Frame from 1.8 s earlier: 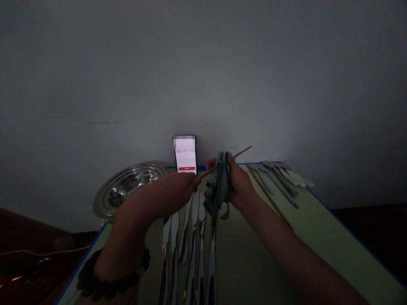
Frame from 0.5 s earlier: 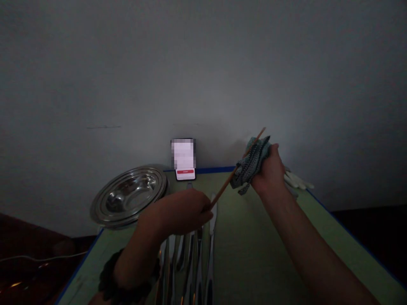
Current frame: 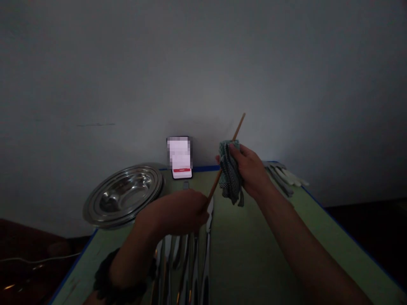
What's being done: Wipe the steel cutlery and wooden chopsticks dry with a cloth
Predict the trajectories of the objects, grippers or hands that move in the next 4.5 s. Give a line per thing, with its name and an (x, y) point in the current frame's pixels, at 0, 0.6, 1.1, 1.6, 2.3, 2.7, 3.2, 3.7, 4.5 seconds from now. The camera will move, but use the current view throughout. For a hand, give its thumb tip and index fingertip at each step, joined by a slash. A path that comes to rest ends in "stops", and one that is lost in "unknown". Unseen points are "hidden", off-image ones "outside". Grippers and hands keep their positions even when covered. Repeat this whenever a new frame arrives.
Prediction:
green knitted cloth: (231, 171) (224, 164) (210, 170) (245, 164) (243, 169) (236, 171) (246, 168) (235, 171) (245, 162)
wooden chopstick: (223, 168) (221, 169) (216, 168) (224, 182) (228, 188) (231, 167) (238, 167) (227, 177) (224, 170)
left hand: (206, 215)/(197, 226) (208, 203)/(196, 217) (211, 203)/(205, 209) (207, 207)/(198, 218) (224, 217)/(203, 206) (221, 200)/(206, 208) (222, 195)/(207, 206) (215, 205)/(198, 220) (201, 180)/(195, 189)
right hand: (228, 145)/(224, 150) (235, 147)/(231, 148) (211, 159)/(207, 160) (246, 149)/(251, 154) (238, 154)/(243, 158) (234, 159)/(235, 163) (246, 153)/(249, 158) (234, 159)/(238, 163) (247, 150)/(253, 157)

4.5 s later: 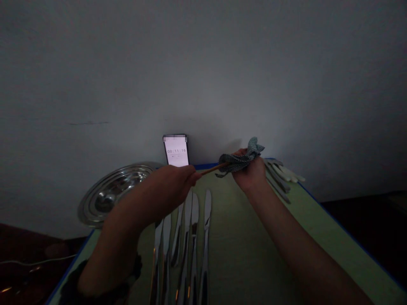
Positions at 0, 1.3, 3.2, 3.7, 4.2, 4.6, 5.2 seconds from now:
green knitted cloth: (242, 158) (243, 155) (240, 156) (228, 160) (289, 147) (281, 150) (238, 160)
wooden chopstick: (221, 167) (216, 194) (216, 192) (210, 199) (236, 176) (243, 171) (228, 175)
left hand: (198, 177)/(192, 187) (208, 217)/(207, 222) (212, 215)/(208, 220) (206, 220)/(200, 224) (223, 190)/(221, 203) (235, 188)/(216, 206) (223, 194)/(210, 206)
right hand: (245, 147)/(250, 154) (241, 141)/(246, 153) (241, 138)/(242, 153) (235, 141)/(232, 149) (288, 129)/(296, 134) (279, 134)/(283, 144) (238, 148)/(243, 153)

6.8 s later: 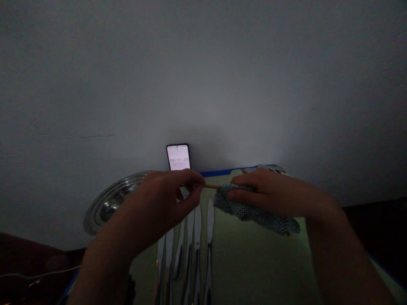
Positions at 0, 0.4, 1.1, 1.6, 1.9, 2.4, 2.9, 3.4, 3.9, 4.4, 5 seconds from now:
green knitted cloth: (254, 213) (254, 207) (248, 219) (253, 214) (253, 215) (250, 215) (263, 201) (254, 203) (252, 209) (239, 221) (230, 167)
wooden chopstick: (254, 190) (262, 186) (259, 194) (263, 192) (264, 191) (260, 193) (233, 186) (243, 188) (237, 191) (243, 202) (218, 199)
left hand: (200, 188)/(205, 187) (198, 194)/(202, 195) (197, 212)/(193, 223) (199, 203)/(200, 215) (200, 208)/(201, 216) (205, 207)/(200, 217) (178, 187)/(177, 195) (192, 193)/(188, 199) (184, 190)/(181, 199) (205, 203)/(198, 213) (211, 200)/(208, 197)
right hand: (229, 196)/(239, 204) (233, 198)/(235, 201) (228, 210)/(236, 217) (231, 205)/(236, 211) (231, 205)/(237, 211) (229, 207)/(235, 213) (246, 192)/(248, 200) (232, 193)/(245, 200) (231, 198)/(242, 205) (220, 210)/(234, 217) (240, 143)/(228, 150)

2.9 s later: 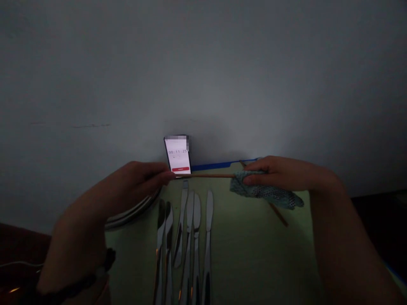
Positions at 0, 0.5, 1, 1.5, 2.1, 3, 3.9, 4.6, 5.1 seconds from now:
green knitted cloth: (263, 191) (254, 193) (252, 199) (238, 211) (230, 158) (247, 159) (261, 152) (231, 177) (212, 193)
wooden chopstick: (232, 176) (243, 177) (237, 180) (242, 191) (216, 189) (215, 171) (183, 153) (238, 142) (259, 189)
left hand: (176, 178)/(174, 186) (191, 183)/(186, 191) (182, 181)/(179, 191) (204, 194)/(197, 204) (210, 190)/(207, 188) (199, 189)/(206, 188) (157, 177)/(160, 184) (230, 193)/(222, 201) (231, 223)/(231, 216)
right hand: (246, 183)/(248, 191) (231, 183)/(245, 191) (230, 188)/(242, 195) (219, 200)/(233, 208) (240, 132)/(228, 139) (248, 140)/(256, 149) (257, 138)/(261, 143) (238, 142)/(235, 151) (246, 182)/(252, 183)

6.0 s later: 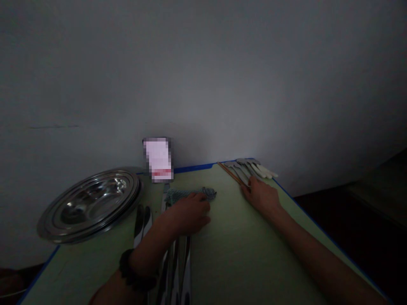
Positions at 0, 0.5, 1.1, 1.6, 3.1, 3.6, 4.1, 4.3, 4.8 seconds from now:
green knitted cloth: (191, 195) (197, 197) (204, 201) (187, 192) (211, 181) (210, 182) (212, 182) (208, 186) (217, 186)
wooden chopstick: (242, 184) (244, 190) (242, 195) (242, 195) (242, 195) (242, 195) (242, 195) (242, 195) hidden
steel table knife: (188, 256) (188, 256) (188, 256) (188, 256) (189, 251) (182, 241) (174, 230) (175, 225) (187, 243)
right hand: (244, 186)/(249, 186) (244, 192)/(249, 195) (222, 203)/(222, 191) (199, 201)/(198, 187) (215, 176)/(214, 181) (211, 176)/(213, 183) (216, 178)/(212, 178) (217, 180)/(212, 179) (224, 174)/(219, 177)

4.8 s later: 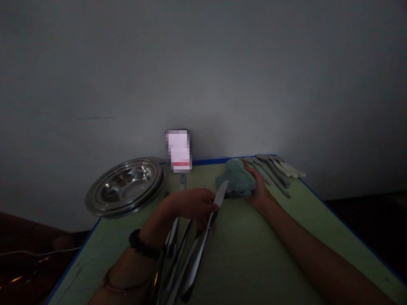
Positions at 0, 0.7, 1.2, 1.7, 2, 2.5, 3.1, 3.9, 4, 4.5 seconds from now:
green knitted cloth: (236, 180) (228, 175) (232, 162) (207, 146) (207, 138) (246, 134) (239, 153) (258, 154) (248, 156) (242, 159)
steel table knife: (207, 230) (198, 187) (212, 156) (192, 144) (200, 147) (229, 156) (221, 166) (228, 176) stops
left hand: (219, 210)/(213, 219) (203, 166)/(204, 174) (214, 160)/(210, 163) (195, 147)/(187, 154) (204, 159)/(203, 157) (219, 175)/(231, 167) (228, 173)/(223, 186) (241, 193)/(211, 216) (237, 186)/(214, 210) (239, 196)/(216, 216)
right hand: (245, 168)/(239, 171) (239, 168)/(235, 165) (251, 140)/(233, 142) (211, 147)/(209, 138) (210, 133)/(212, 130) (247, 126)/(250, 124) (237, 139)/(245, 146) (257, 127)/(263, 129) (249, 132)/(250, 136) (247, 132)/(251, 135)

